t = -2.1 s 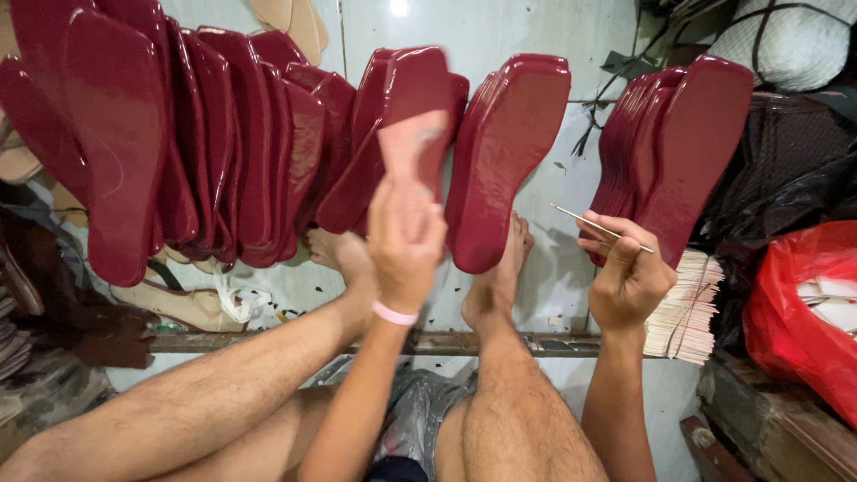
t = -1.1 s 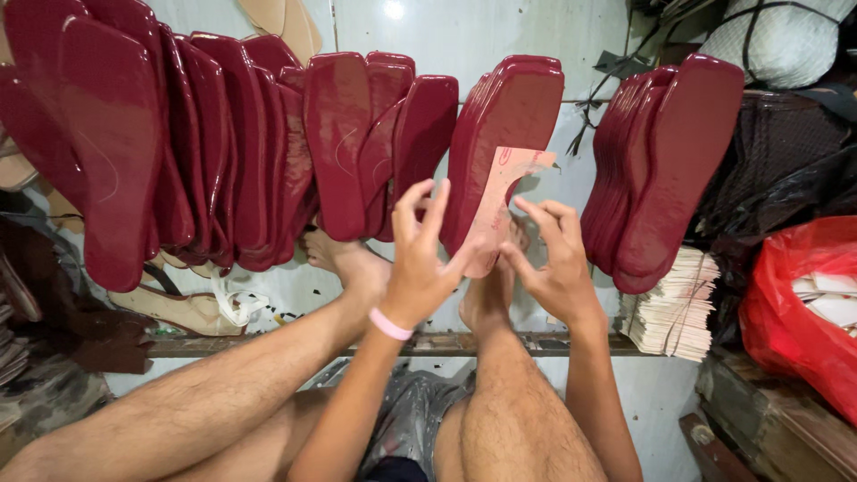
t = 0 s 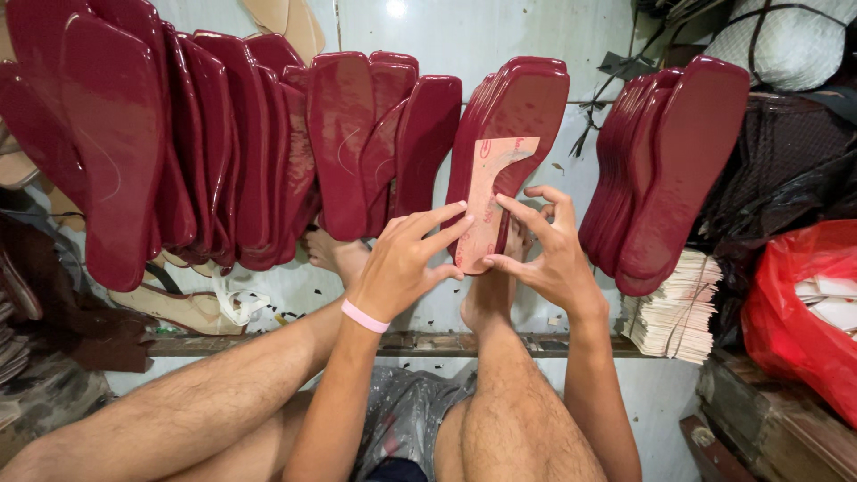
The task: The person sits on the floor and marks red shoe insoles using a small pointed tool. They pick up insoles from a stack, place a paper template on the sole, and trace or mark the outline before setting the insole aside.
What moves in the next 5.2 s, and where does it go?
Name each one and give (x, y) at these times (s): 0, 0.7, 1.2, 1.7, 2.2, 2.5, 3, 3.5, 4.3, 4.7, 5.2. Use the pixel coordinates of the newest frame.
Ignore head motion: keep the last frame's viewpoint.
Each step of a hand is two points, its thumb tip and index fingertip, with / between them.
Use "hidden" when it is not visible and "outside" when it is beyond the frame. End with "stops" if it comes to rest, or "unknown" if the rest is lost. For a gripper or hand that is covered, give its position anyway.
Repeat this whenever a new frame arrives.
pink paper template: (485, 198) (487, 198) (487, 199) (492, 198) (493, 197) (489, 200) (443, 175) (419, 171) (480, 206) (479, 208) (480, 196)
thin metal marking tool: hidden hidden hidden (587, 184) (540, 171) (522, 227) (592, 236) (591, 230) hidden hidden hidden
glossy red insole: (506, 163) (506, 163) (506, 163) (506, 163) (506, 163) (506, 163) (476, 161) (370, 150) stops
left hand: (459, 279)/(470, 216) (463, 276)/(471, 219) (465, 273)/(473, 220) (470, 237)/(484, 185) (478, 249)/(495, 172) (486, 247)/(489, 172) (455, 221)/(434, 190) (426, 211)/(414, 192) (458, 279)/(467, 206) (462, 296)/(467, 204) (454, 278)/(468, 209)
right hand: (486, 264)/(502, 197) (486, 266)/(505, 199) (484, 266)/(505, 195) (623, 200)/(595, 200) (544, 189)/(536, 173) (548, 235)/(539, 228) (608, 240)/(592, 222) (617, 233)/(597, 227) (498, 260)/(507, 208) (482, 276)/(499, 207) (479, 271)/(499, 202)

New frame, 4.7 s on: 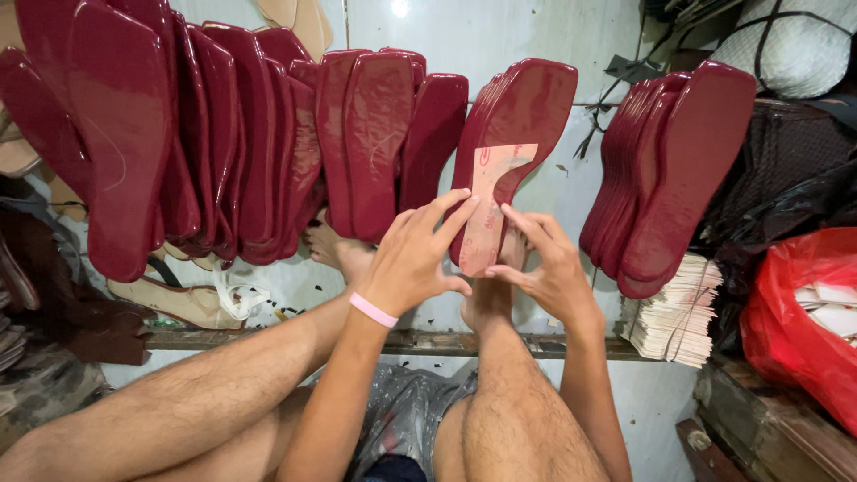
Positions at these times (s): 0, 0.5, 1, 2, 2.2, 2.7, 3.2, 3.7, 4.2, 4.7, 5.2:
pink paper template: (485, 205) (486, 192) (485, 196) (487, 197) (486, 197) (489, 197) (495, 195) (496, 194) (496, 196) (464, 173) (357, 159)
thin metal marking tool: hidden hidden hidden hidden hidden hidden (555, 213) (566, 183) (534, 225) (583, 232) (583, 227)
glossy red insole: (510, 161) (510, 161) (510, 161) (510, 161) (510, 161) (510, 161) (510, 161) (510, 161) (510, 161) (498, 149) (357, 126)
left hand: (466, 292)/(473, 200) (457, 275)/(474, 205) (457, 274)/(474, 209) (454, 272)/(476, 202) (453, 273)/(475, 202) (468, 264)/(476, 202) (470, 256)/(482, 192) (474, 256)/(496, 162) (470, 253)/(496, 162) (470, 233)/(456, 200) (347, 193)/(340, 189)
right hand: (486, 273)/(504, 205) (483, 268)/(505, 199) (481, 269)/(506, 201) (479, 270)/(506, 201) (480, 270)/(506, 201) (480, 272)/(506, 203) (549, 215)/(557, 195) (574, 184)/(569, 172) (547, 232)/(538, 224) (597, 233)/(586, 219) (608, 229)/(597, 221)

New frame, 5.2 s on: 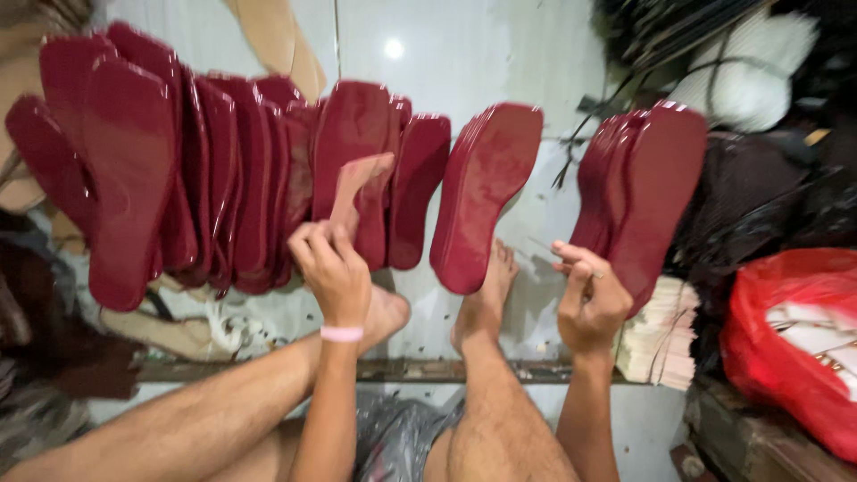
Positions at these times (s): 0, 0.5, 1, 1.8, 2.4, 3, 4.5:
pink paper template: (348, 197) (472, 219) (477, 227) (475, 228) (470, 224) stops
glossy red insole: (487, 194) (487, 194) (487, 194) (506, 192) (491, 189) stops
left hand: (338, 228)/(332, 225) (468, 269)/(434, 213) (451, 295)/(464, 229) (449, 293)/(468, 237) (450, 293)/(469, 239) (441, 282)/(467, 230) (451, 271)/(455, 236)
right hand: (582, 258)/(572, 251) (487, 276)/(504, 229) (469, 297)/(496, 225) (464, 299)/(495, 229) (468, 296)/(492, 228) (478, 280)/(491, 229) (478, 272)/(490, 229)

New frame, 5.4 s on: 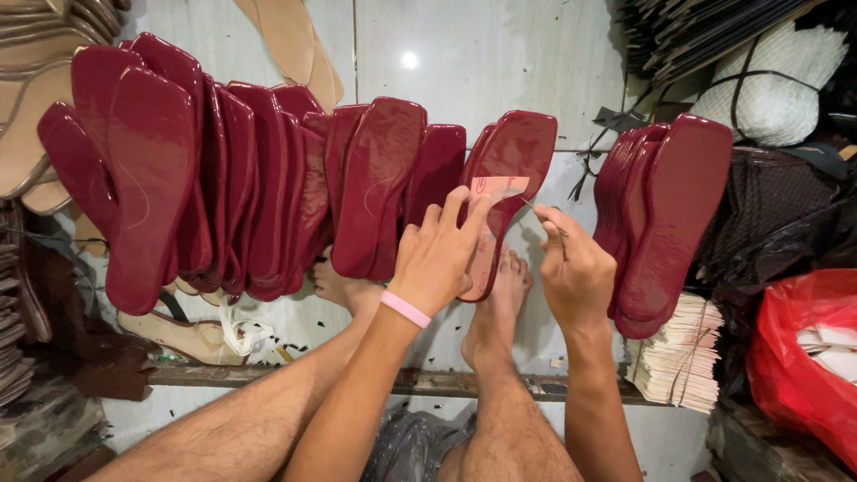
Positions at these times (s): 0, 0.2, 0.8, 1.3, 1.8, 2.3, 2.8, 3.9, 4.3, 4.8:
pink paper template: (483, 232) (484, 232) (473, 214) (462, 219) (372, 197) (412, 214) (421, 216) (465, 230) (436, 225) (486, 245)
thin metal marking tool: (542, 216) (516, 222) (555, 258) (556, 262) (561, 263) (548, 268) hidden hidden hidden hidden
glossy red insole: (501, 202) (501, 202) (491, 195) (481, 200) (371, 192) (393, 182) (370, 204) stops
glossy red insole: hidden hidden hidden hidden (475, 209) (475, 209) (475, 209) (501, 211) (488, 206) (491, 205)
left hand: (466, 262)/(485, 196) (457, 274)/(483, 201) (489, 248)/(463, 196) (486, 242)/(444, 205) (404, 221)/(357, 197) (455, 240)/(379, 200) (436, 236)/(417, 217) (482, 249)/(457, 230) (467, 257)/(435, 218) (463, 298)/(459, 239)
right hand: (548, 222)/(543, 207) (524, 236)/(511, 221) (566, 257)/(556, 246) (570, 260)/(558, 252) (582, 258)/(569, 258) (561, 256)/(548, 258) (516, 259)/(522, 241) (515, 251)/(516, 227) (497, 254)/(513, 218) (484, 287)/(504, 238)

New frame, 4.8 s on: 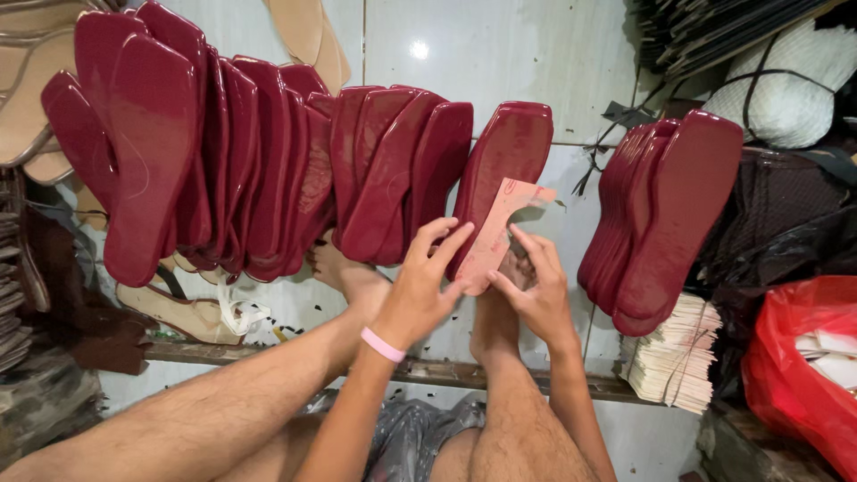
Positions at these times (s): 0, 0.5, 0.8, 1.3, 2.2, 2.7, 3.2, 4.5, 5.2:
pink paper template: (495, 232) (486, 219) (484, 219) (486, 220) (490, 221) (489, 220) (488, 203) (485, 218) (486, 222)
thin metal marking tool: hidden hidden hidden hidden (574, 220) (578, 242) (582, 267) hidden hidden
glossy red insole: (502, 194) (502, 194) (502, 194) (502, 194) (502, 194) (502, 194) (504, 192) (394, 169) (394, 169)
left hand: (469, 283)/(468, 224) (462, 290)/(469, 235) (462, 291)/(469, 235) (462, 289)/(470, 234) (466, 260)/(483, 195) (471, 268)/(488, 195) (507, 243)/(480, 201) (464, 289)/(473, 226) (468, 289)/(474, 227)
right hand: (490, 274)/(514, 226) (490, 268)/(501, 217) (489, 276)/(499, 216) (487, 277)/(499, 216) (590, 221)/(573, 221) (525, 225)/(514, 206) (597, 278)/(587, 253) (480, 292)/(507, 223) (478, 293)/(506, 225)

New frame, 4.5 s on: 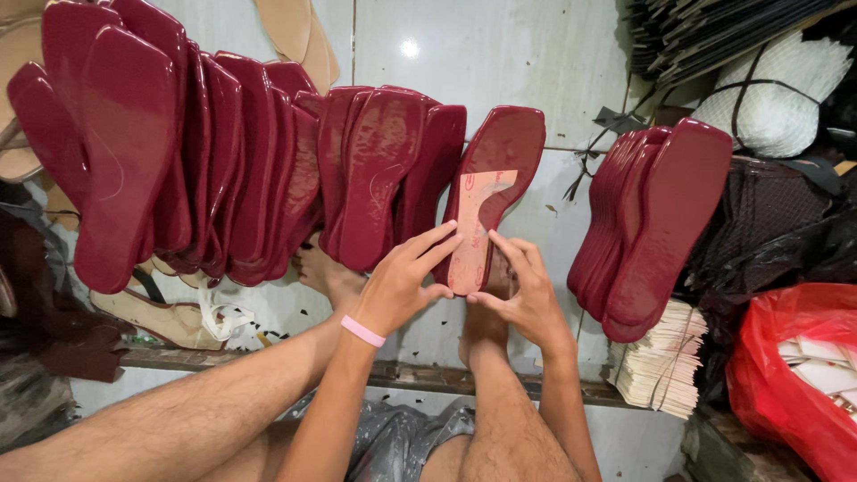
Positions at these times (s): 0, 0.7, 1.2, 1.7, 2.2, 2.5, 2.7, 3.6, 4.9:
pink paper template: (471, 226) (473, 230) (477, 231) (476, 230) (475, 227) (470, 208) (405, 195) (479, 226) (468, 225)
thin metal marking tool: hidden hidden (551, 250) (533, 216) (560, 241) (576, 255) (575, 260) hidden hidden
glossy red insole: (489, 197) (489, 197) (489, 197) (489, 197) (489, 197) (493, 190) (437, 175) (347, 169) (347, 169)
left hand: (450, 298)/(459, 234) (455, 298)/(461, 236) (453, 287)/(472, 228) (452, 302)/(476, 217) (469, 281)/(471, 221) (488, 247)/(467, 216) (426, 242)/(411, 221) (445, 285)/(447, 231) (442, 286)/(457, 237)
right hand: (467, 301)/(493, 231) (464, 302)/(492, 233) (556, 237)/(546, 232) (536, 219)/(532, 204) (541, 259)/(535, 254) (592, 257)/(575, 243) (593, 260)/(576, 247) (473, 281)/(502, 230) (466, 283)/(484, 216)

